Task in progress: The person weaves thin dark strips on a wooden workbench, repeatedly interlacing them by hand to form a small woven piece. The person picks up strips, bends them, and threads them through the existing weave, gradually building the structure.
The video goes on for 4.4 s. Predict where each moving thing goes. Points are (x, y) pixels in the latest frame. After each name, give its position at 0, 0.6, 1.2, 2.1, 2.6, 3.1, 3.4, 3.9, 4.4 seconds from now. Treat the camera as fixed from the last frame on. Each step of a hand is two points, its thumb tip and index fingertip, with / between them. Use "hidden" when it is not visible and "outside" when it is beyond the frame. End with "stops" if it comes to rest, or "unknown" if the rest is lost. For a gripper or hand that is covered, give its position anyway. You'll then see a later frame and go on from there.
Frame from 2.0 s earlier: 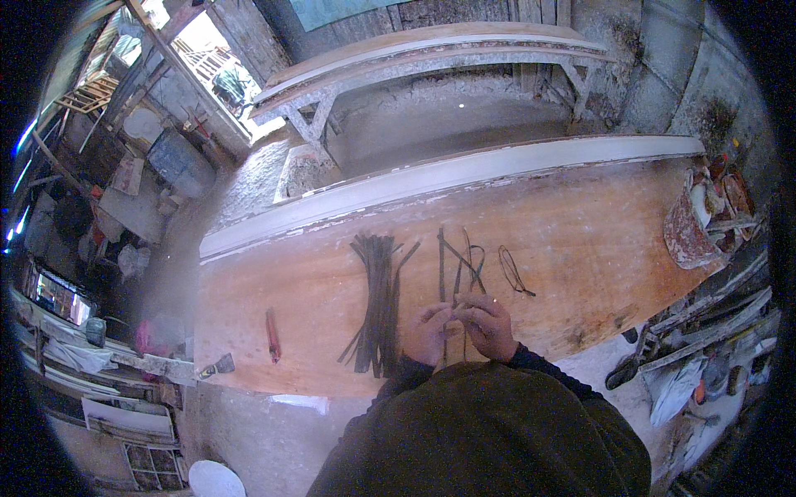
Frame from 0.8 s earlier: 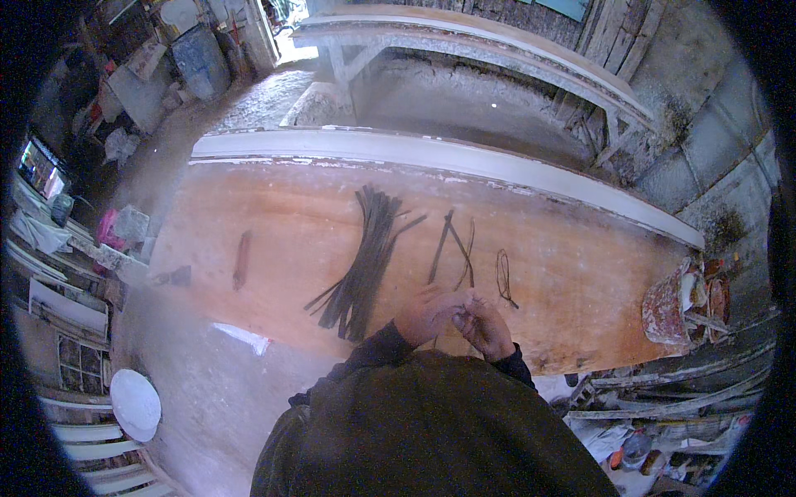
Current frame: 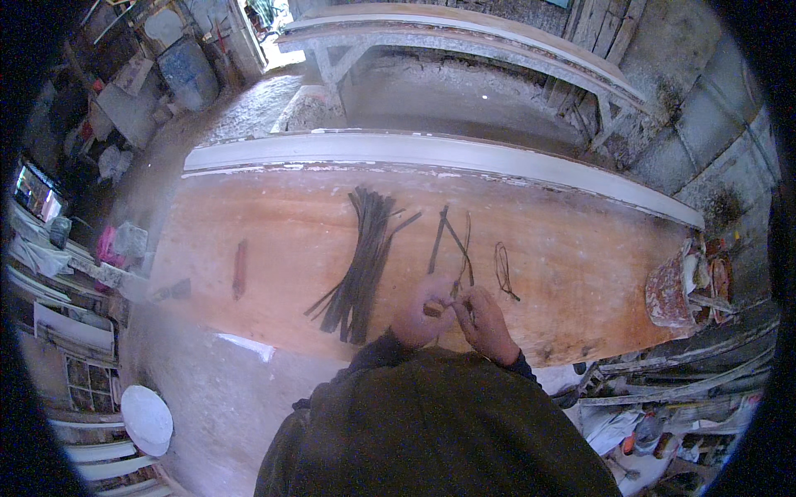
thin dark strip: (453, 302) (452, 313) (443, 320) (461, 295) (434, 307) (455, 298) (429, 311) (469, 314) (437, 305)
left hand: (452, 310)/(448, 292) (453, 304)/(455, 300) (448, 305)/(452, 303) (442, 320)/(446, 302) (420, 291)/(417, 284) (432, 311)/(432, 302) (415, 286)/(411, 280) (445, 335)/(452, 310) (415, 286)/(411, 284)
right hand: (456, 308)/(461, 302) (464, 305)/(463, 305) (454, 309)/(464, 306) (469, 294)/(465, 292) (454, 321)/(449, 310) (482, 295)/(486, 288) (453, 338)/(449, 331) (480, 294)/(483, 290) (463, 323)/(461, 322)

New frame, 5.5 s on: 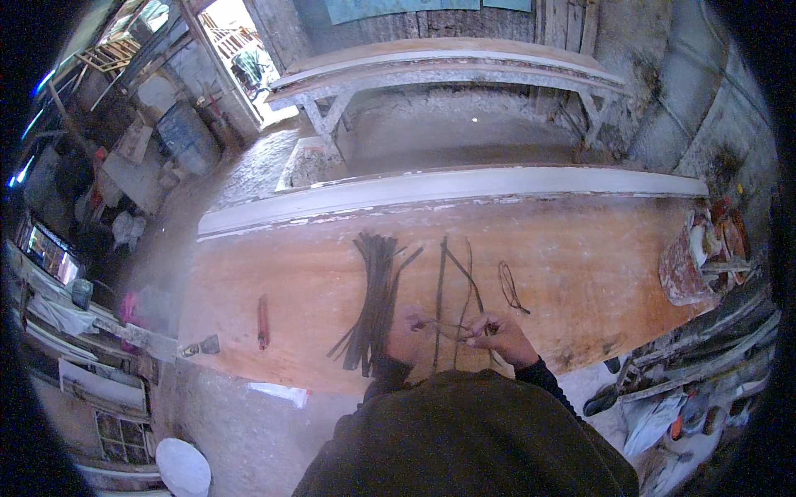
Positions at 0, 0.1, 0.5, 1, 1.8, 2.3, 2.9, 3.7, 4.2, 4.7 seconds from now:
thin dark strip: (449, 329) (458, 326) (453, 318) (458, 329) (437, 332) (481, 336) (449, 342) (482, 335) (476, 322) (430, 335)
left hand: (435, 326)/(425, 314) (449, 340)/(442, 323) (432, 325)/(427, 321) (443, 332)/(437, 324) (424, 317)/(420, 314) (469, 374)/(470, 368) (435, 318)/(429, 318) (474, 359)/(475, 356) (464, 350)/(464, 348) (394, 316)/(397, 316)
right hand: (471, 341)/(473, 336) (477, 329)/(480, 324) (484, 318)/(485, 315) (475, 336)/(479, 334) (464, 354)/(465, 351) (485, 311)/(491, 308) (469, 368)/(463, 361) (488, 311)/(491, 306) (487, 309)/(491, 309) (462, 355)/(465, 350)

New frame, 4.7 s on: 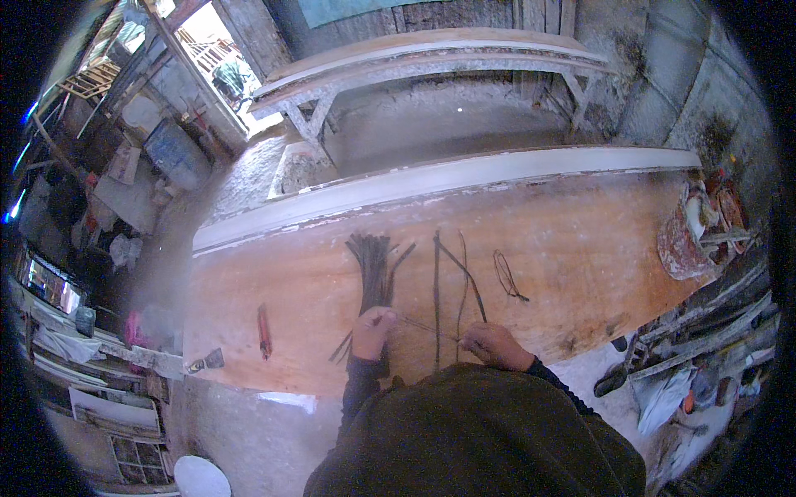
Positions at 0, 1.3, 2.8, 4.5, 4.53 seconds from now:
thin dark strip: (429, 331) (505, 277) stops
thin dark strip: (464, 293) (471, 296) (435, 325) (463, 287) (463, 287)
left hand: (392, 315)/(394, 315) (456, 324)/(450, 320) (401, 330)/(407, 321) (455, 328)/(459, 330) (455, 329)/(459, 331)
right hand: (463, 348)/(466, 344) (504, 308)/(509, 305) (462, 330)/(463, 308) (463, 326)/(465, 326) (463, 326)/(464, 326)

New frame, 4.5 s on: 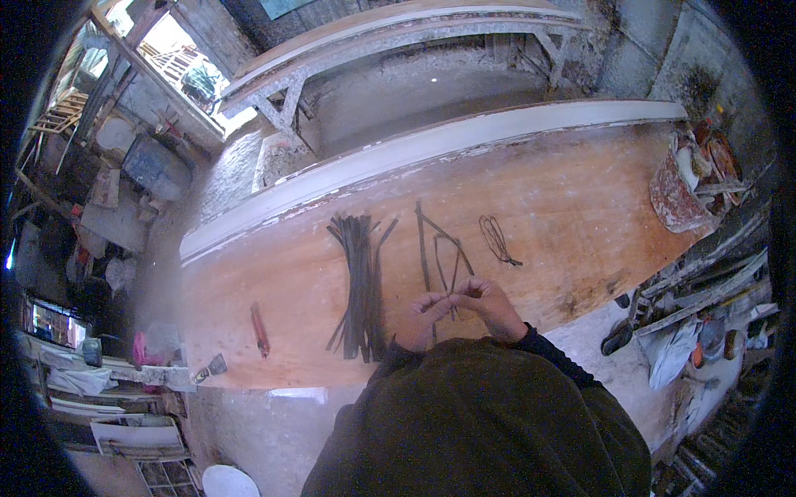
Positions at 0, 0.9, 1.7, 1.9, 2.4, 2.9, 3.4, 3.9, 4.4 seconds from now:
thin dark strip: (448, 258) (407, 262) (402, 276) (400, 267) (440, 258) (449, 255) (471, 270) (448, 303) (460, 280)
left hand: (448, 302)/(453, 304) (436, 300)/(441, 297) (433, 296)/(437, 293) (431, 297)/(436, 295) (437, 298)/(438, 295) (437, 299)/(437, 296) (443, 301)/(445, 298) (443, 305)/(439, 298) (443, 308)/(433, 298)

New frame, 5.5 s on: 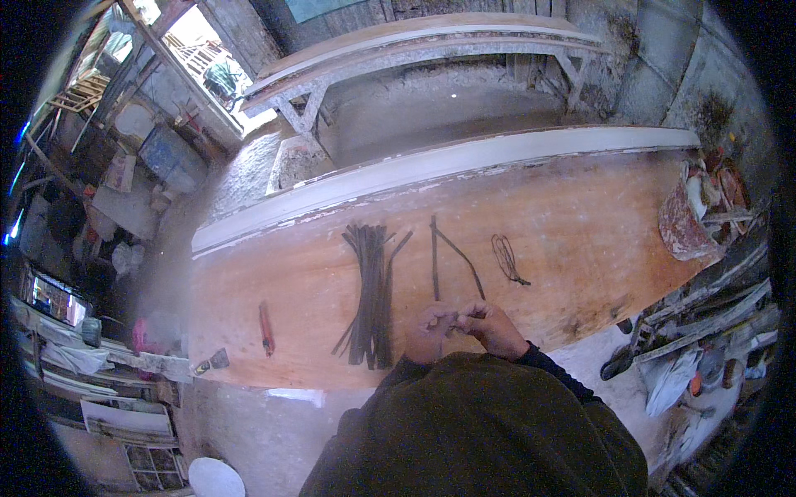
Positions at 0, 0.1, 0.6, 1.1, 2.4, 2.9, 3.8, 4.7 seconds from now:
thin dark strip: (449, 328) (455, 326) (454, 329) (455, 328) (454, 316) (453, 316) (433, 326) (478, 311)
left hand: (450, 318)/(452, 314) (452, 319)/(455, 314) (451, 316)/(457, 315) (432, 308)/(436, 304) (440, 322)/(436, 313) (440, 330)/(428, 304) (414, 310)/(408, 309) (460, 341)/(461, 333)
right hand: (459, 321)/(459, 319) (458, 321)/(461, 320) (456, 320)/(465, 316) (449, 324)/(456, 316) (482, 307)/(475, 303) (469, 314)/(472, 302) (466, 348)/(457, 343) (488, 290)/(490, 286)

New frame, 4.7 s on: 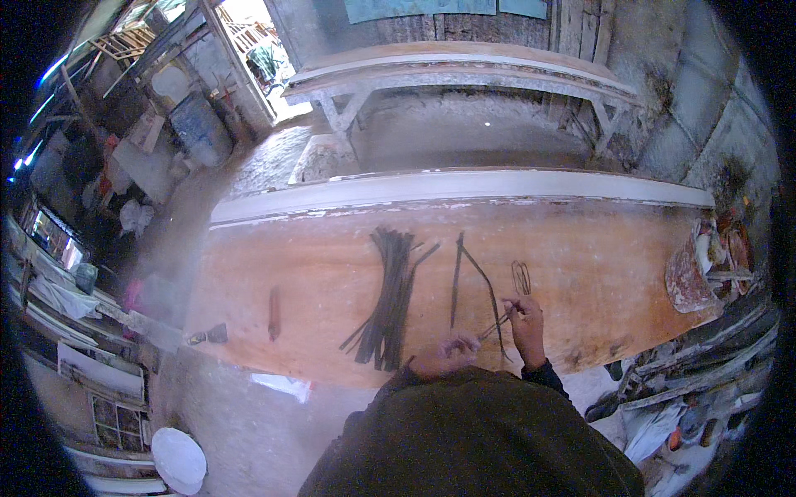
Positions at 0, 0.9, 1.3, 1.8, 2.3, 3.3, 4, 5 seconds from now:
thin dark strip: (493, 328) (391, 370) (358, 355) (339, 376) (399, 382) (474, 360) (470, 349) (444, 337)
left hand: (471, 354)/(473, 346) (377, 371)/(371, 358) (342, 377)/(341, 371) (329, 355)/(328, 351) (373, 406)/(372, 401) (455, 384)/(460, 380) (451, 331)/(449, 326) (429, 314)/(427, 308)
right hand: (504, 309)/(507, 306) (397, 356)/(402, 356) (380, 348)/(382, 344) (350, 406)/(349, 399) (417, 347)/(419, 345) (480, 330)/(484, 324) (490, 371)/(488, 365) (473, 372)/(465, 366)

